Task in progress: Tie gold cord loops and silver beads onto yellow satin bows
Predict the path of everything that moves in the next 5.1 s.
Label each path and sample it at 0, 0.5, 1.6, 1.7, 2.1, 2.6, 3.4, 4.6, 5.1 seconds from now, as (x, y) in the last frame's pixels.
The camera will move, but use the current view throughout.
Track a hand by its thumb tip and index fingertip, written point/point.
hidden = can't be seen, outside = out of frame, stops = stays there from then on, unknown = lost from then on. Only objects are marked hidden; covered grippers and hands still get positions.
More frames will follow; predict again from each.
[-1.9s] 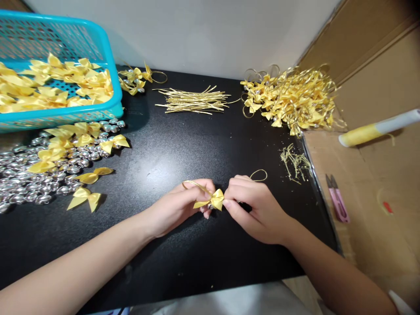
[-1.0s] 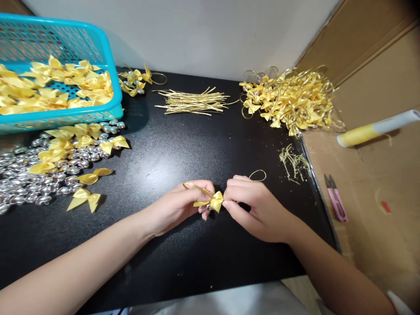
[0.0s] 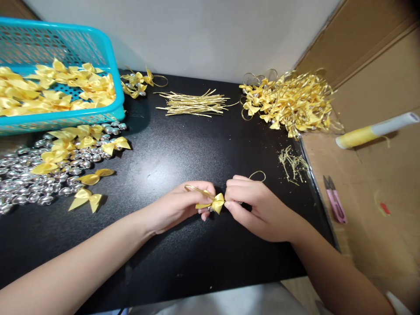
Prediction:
yellow satin bow with bead and gold loop: (217, 203) (217, 203) (212, 185) (210, 188) (210, 191) (212, 192) (201, 164) (211, 176) (228, 182)
long thin gold thread: (257, 176) (256, 177) (245, 187) (243, 186) (230, 193) (228, 192) hidden hidden (270, 174)
left hand: (217, 203)/(211, 205) (218, 200)/(211, 205) (215, 186)/(209, 195) (216, 187)/(210, 199) (218, 189)/(208, 204) (220, 191)/(212, 204) (202, 163)/(194, 172) (218, 176)/(207, 187) (230, 183)/(224, 193)
right hand: (228, 203)/(237, 218) (225, 201)/(233, 217) (219, 197)/(213, 193) (218, 191)/(213, 185) (220, 186)/(216, 189) (221, 189)/(218, 193) unknown

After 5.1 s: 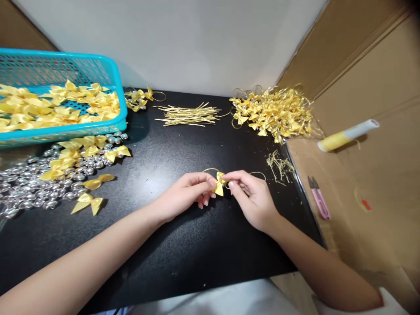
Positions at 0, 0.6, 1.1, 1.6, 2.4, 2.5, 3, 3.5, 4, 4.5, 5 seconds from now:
left hand: (220, 184)/(216, 194) (221, 191)/(215, 196) (223, 192)/(216, 196) (222, 191)/(217, 195) (224, 192)/(217, 196) (224, 192)/(218, 196) (221, 188)/(219, 198) (220, 189)/(217, 201) (215, 188)/(214, 190) stops
right hand: (229, 185)/(221, 182) (230, 188)/(228, 194) (230, 188)/(228, 195) (231, 190)/(229, 197) (230, 190)/(229, 198) (229, 190)/(228, 198) (228, 188)/(227, 194) stops

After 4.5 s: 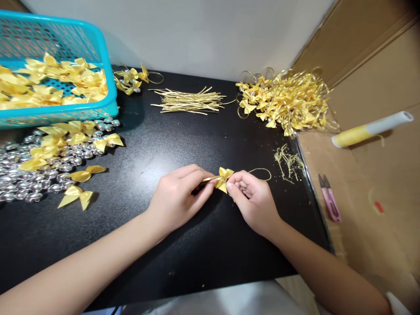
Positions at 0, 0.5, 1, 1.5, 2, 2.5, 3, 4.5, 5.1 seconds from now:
left hand: (213, 182)/(215, 184) (214, 185)/(212, 188) (214, 183)/(212, 187) (215, 185)/(214, 190) (214, 184)/(213, 186) (216, 185)/(214, 188) (214, 182)/(212, 188) (222, 185)/(219, 186) (224, 185)/(220, 189)

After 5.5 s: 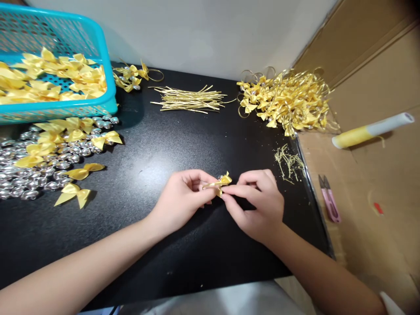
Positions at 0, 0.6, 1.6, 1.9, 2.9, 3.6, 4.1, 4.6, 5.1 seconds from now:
yellow satin bow with bead and gold loop: (222, 183) (221, 184) (218, 180) (216, 177) (218, 180) (220, 182) (219, 183) (219, 185) (216, 189)
long thin gold thread: (251, 185) (239, 186) (225, 187) (237, 185) (233, 193) (227, 192) (219, 196) (217, 197) (217, 200)
left hand: (222, 190)/(218, 190) (220, 191)/(217, 192) (217, 184)/(213, 188) (216, 183)/(210, 186) (215, 189)/(214, 192) (217, 186)/(210, 192) (218, 186)/(216, 190) (220, 187)/(215, 183) (208, 180)/(208, 169)
right hand: (229, 188)/(225, 189) (226, 194)/(234, 178) (223, 189)/(223, 194) (258, 176)/(258, 184) (223, 183)/(219, 185) (241, 182)/(237, 186) (231, 186)/(234, 190) (233, 185)/(238, 186) (228, 183)/(233, 185)

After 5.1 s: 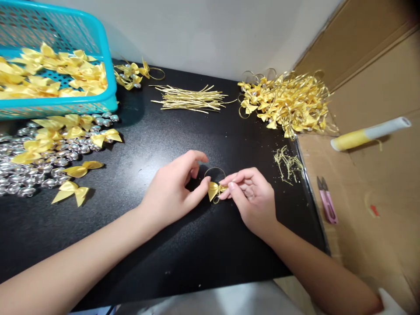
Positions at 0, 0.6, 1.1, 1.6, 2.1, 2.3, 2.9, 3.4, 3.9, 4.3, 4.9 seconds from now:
yellow satin bow with bead and gold loop: (216, 189) (215, 189) (217, 188) (218, 187) (216, 187) (217, 190) (223, 179) (222, 185) stops
long thin gold thread: (217, 199) (217, 198) (217, 196) (225, 195) (222, 199) (225, 200) (231, 185) (230, 186) (230, 185) (229, 184) (229, 181)
left hand: (208, 180)/(209, 169) (218, 189)/(215, 191) (215, 187)/(215, 190) (214, 187)/(217, 189) (214, 175)/(206, 181) (223, 180)/(206, 196) (222, 183)/(213, 194) (221, 188)/(215, 196) (225, 190)/(219, 197) (226, 185)/(218, 192) (224, 181)/(218, 186)
right hand: (228, 184)/(233, 186) (226, 185)/(232, 187) (228, 183)/(234, 185) (235, 178)/(241, 180) (233, 179)/(239, 181) (233, 180)/(240, 181) (241, 182)/(248, 183) (241, 180)/(247, 181) (240, 178)/(246, 181) (237, 179)/(244, 178) (233, 180)/(233, 179)

